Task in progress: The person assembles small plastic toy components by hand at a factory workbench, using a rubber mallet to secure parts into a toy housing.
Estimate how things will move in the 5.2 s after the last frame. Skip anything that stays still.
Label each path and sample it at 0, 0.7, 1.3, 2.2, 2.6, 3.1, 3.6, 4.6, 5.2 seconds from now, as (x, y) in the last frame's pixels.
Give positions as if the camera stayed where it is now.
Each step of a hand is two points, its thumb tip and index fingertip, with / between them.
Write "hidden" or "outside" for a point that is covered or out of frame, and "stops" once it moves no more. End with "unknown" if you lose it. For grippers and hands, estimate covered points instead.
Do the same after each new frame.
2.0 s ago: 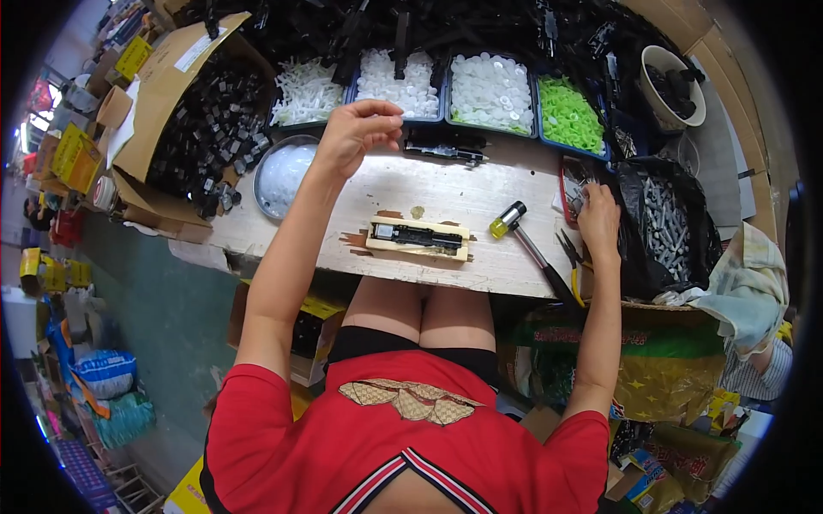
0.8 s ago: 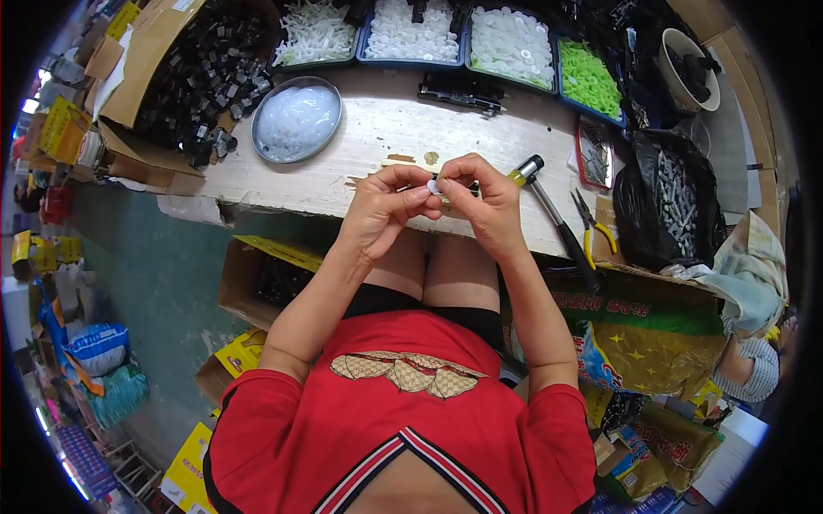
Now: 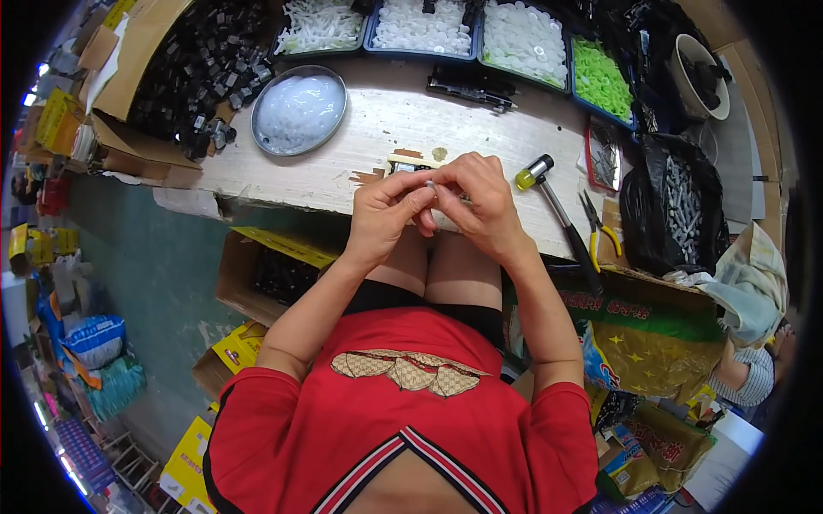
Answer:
white plastic disc gear: hidden hidden hidden hidden (521, 43) (474, 197) (448, 180) hidden hidden
left hand: (429, 193)/(438, 177) (413, 169)/(417, 155) (419, 174)/(418, 157) (504, 56)/(502, 54) (525, 48)/(523, 46) (466, 197)/(470, 191) (439, 186)/(446, 182) (426, 188)/(430, 170) (581, 91)/(583, 81)
right hand: (439, 190)/(443, 185) (435, 174)/(437, 169) (457, 167)/(457, 161) (550, 178)/(552, 173) (559, 175)/(559, 172) (494, 179)/(488, 178) (463, 185)/(460, 178) (483, 178)/(481, 172) (585, 197)/(584, 194)

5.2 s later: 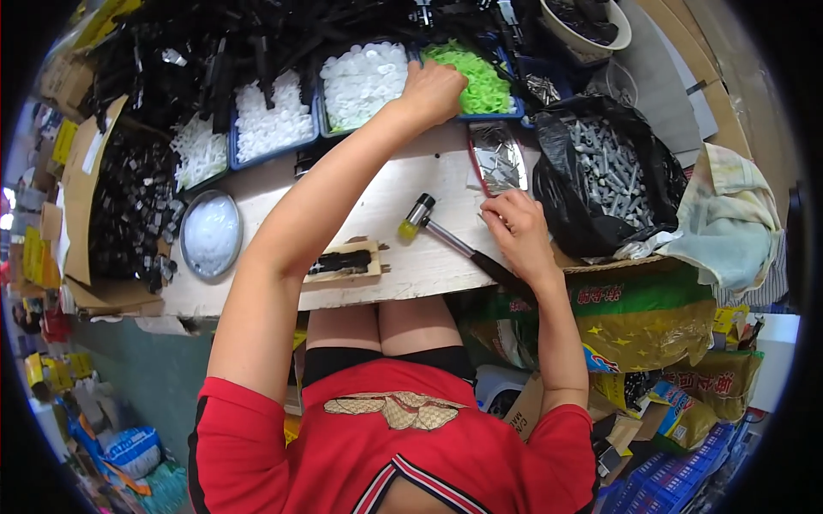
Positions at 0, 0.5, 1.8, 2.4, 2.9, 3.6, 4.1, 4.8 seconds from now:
small green plastic gear: hidden (460, 71) hidden (325, 274) (325, 260) stops
left hand: (454, 102)/(453, 90) (459, 79)/(463, 70) (339, 287)/(343, 281) (326, 276)/(325, 273) (328, 265)/(323, 261) (333, 261)/(331, 254) (339, 262)/(338, 254) (224, 129)/(218, 119)
right hand: (488, 214)/(486, 211) (509, 165)/(508, 159) (355, 280)/(338, 278) (347, 275)/(339, 270) (343, 259)/(344, 257) (399, 230)/(397, 227) (612, 170)/(612, 163) (611, 194)/(621, 190)

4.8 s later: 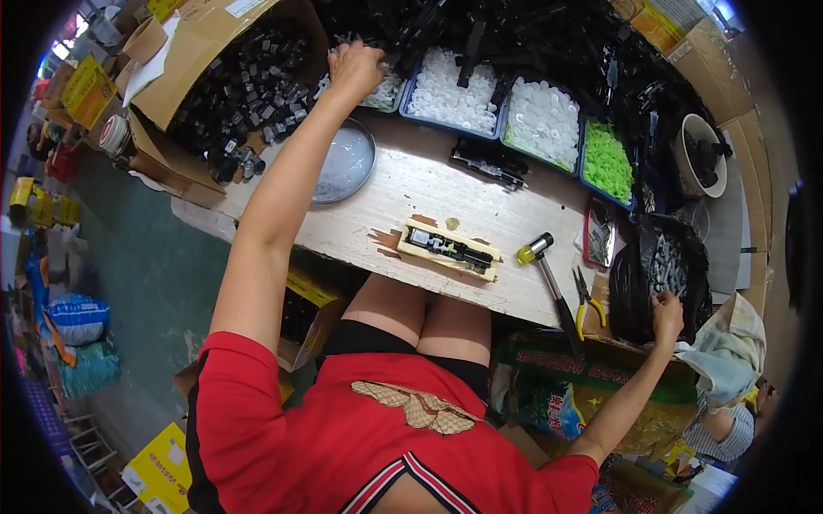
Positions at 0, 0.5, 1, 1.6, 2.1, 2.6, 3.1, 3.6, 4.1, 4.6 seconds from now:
thin white plastic lever: hidden (350, 46) (308, 98) (313, 170) (310, 172) (421, 238) (427, 242) (432, 258) hidden hidden
gray plastic cylinder part: hidden hidden (662, 305) (667, 308) (622, 278) (465, 261) (449, 256) (450, 261) (470, 253) (465, 249)
left hand: (382, 72)/(380, 59) (359, 52)/(358, 49) (310, 105)/(311, 98) (312, 179)/(310, 171) (313, 180)/(314, 170) (412, 232)/(420, 225) (423, 236)/(430, 229) (434, 242)/(439, 244) (436, 248)/(440, 232) (444, 255)/(450, 235)
right hand: (655, 299)/(662, 299) (659, 306)/(662, 302) (661, 310)/(663, 303) (667, 310)/(672, 301) (618, 287)/(624, 277) (471, 274)/(477, 262) (463, 275)/(467, 265) (469, 276)/(463, 268) (499, 269)/(503, 254) (489, 262)/(492, 248)

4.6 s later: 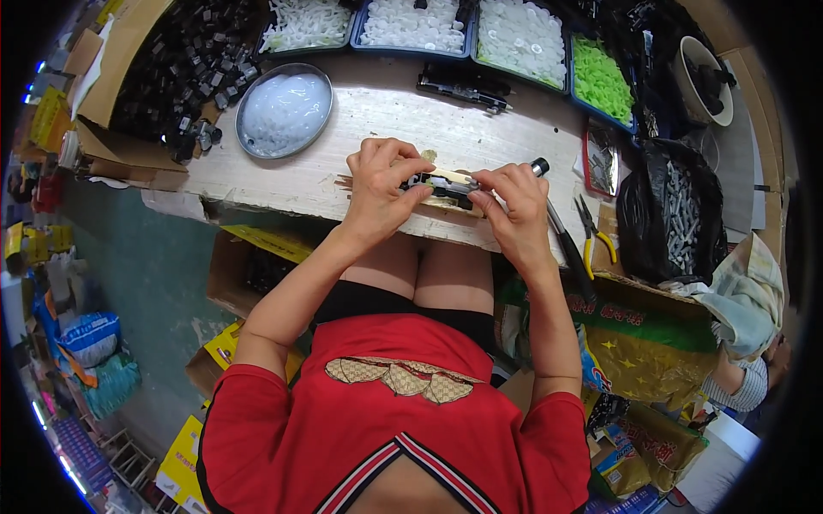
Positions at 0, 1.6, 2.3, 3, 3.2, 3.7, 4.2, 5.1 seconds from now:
yellow and black rubber mallet: (554, 216) (554, 216) (554, 216) (554, 216) (554, 216) (554, 216) (544, 207) (495, 206)
black plastic housing cover: hidden hidden (486, 196) (442, 173) (411, 175) (414, 176) (435, 176) (435, 176)
left hand: (425, 194)/(428, 169) (417, 198)/(416, 193) (461, 217)/(474, 182) (393, 214)/(387, 188) (371, 188)/(366, 152) (389, 187)/(405, 150) (387, 190)/(431, 178) (392, 186)/(432, 178)
right hand: (477, 196)/(478, 180) (612, 65)/(620, 61) (509, 214)/(506, 179) (446, 196)/(445, 162) (421, 193)/(414, 164) (436, 191)/(428, 161) (543, 214)/(548, 198) (489, 215)/(496, 205)

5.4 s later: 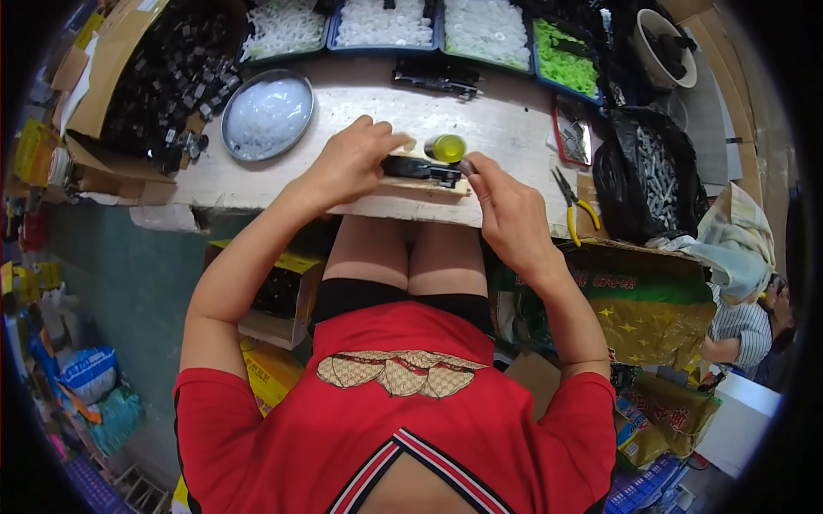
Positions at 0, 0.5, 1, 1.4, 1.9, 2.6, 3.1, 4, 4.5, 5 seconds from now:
yellow and black rubber mallet: (471, 170) (433, 151) (407, 122) (503, 138) (527, 180) stops
black plastic toy housing: (417, 171) (417, 171) (417, 171) (419, 170) (435, 100) stops
black plastic housing cover: (417, 167) (417, 167) (417, 167) (422, 169) (435, 102) (433, 93) stops
black plastic toy housing: hidden hidden hidden hidden hidden outside (394, 154) (399, 171) (420, 166) (420, 166)
small silver and black motor: hidden hidden hidden hidden hidden (200, 154) (205, 163) (269, 163) (379, 166) (378, 163)
small silver and black motor: hidden hidden hidden hidden hidden (205, 142) (212, 162) (219, 165) stops
left hand: (375, 171)/(407, 145) (375, 176)/(390, 134) (410, 214)/(423, 191) (397, 178)/(408, 156) (414, 111)/(422, 101) (207, 156)/(198, 146) (206, 168)/(197, 159) (268, 175)/(266, 159) (374, 172)/(376, 159) (376, 162)/(372, 157)
right hand: (469, 183)/(470, 167) (438, 149)/(443, 154) (410, 136)/(419, 142) (503, 143)/(509, 147) (509, 108)/(507, 98) outside (423, 165)/(416, 145) (413, 167)/(410, 152) (425, 169)/(420, 158) (440, 158)/(436, 148)

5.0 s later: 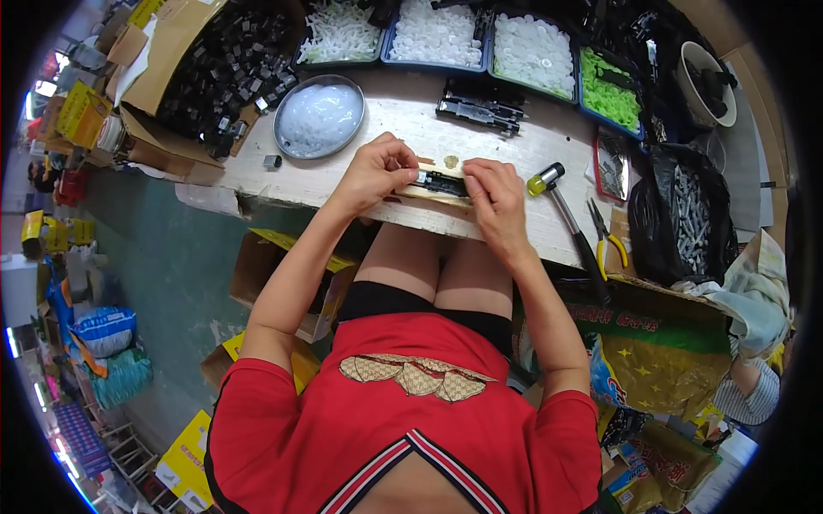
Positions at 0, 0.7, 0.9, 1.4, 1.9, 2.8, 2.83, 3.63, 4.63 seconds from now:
small white plastic gear: hidden hidden hidden hidden (420, 64) (449, 169) (449, 169) (445, 176) hidden
left hand: (417, 177)/(414, 171) (442, 46)/(434, 35) (438, 45)/(432, 39) (434, 29)/(430, 28) (417, 58)/(416, 54) (434, 165)/(439, 157) (434, 165)/(439, 157) (441, 185)/(449, 164) (423, 179)/(428, 164)
right hand: (479, 180)/(476, 170) (621, 182)/(620, 180) (623, 178)/(620, 175) (621, 176)/(619, 173) (619, 175)/(618, 171) (472, 177)/(473, 170) (472, 177)/(473, 169) (467, 178)/(461, 169) (444, 184)/(447, 182)

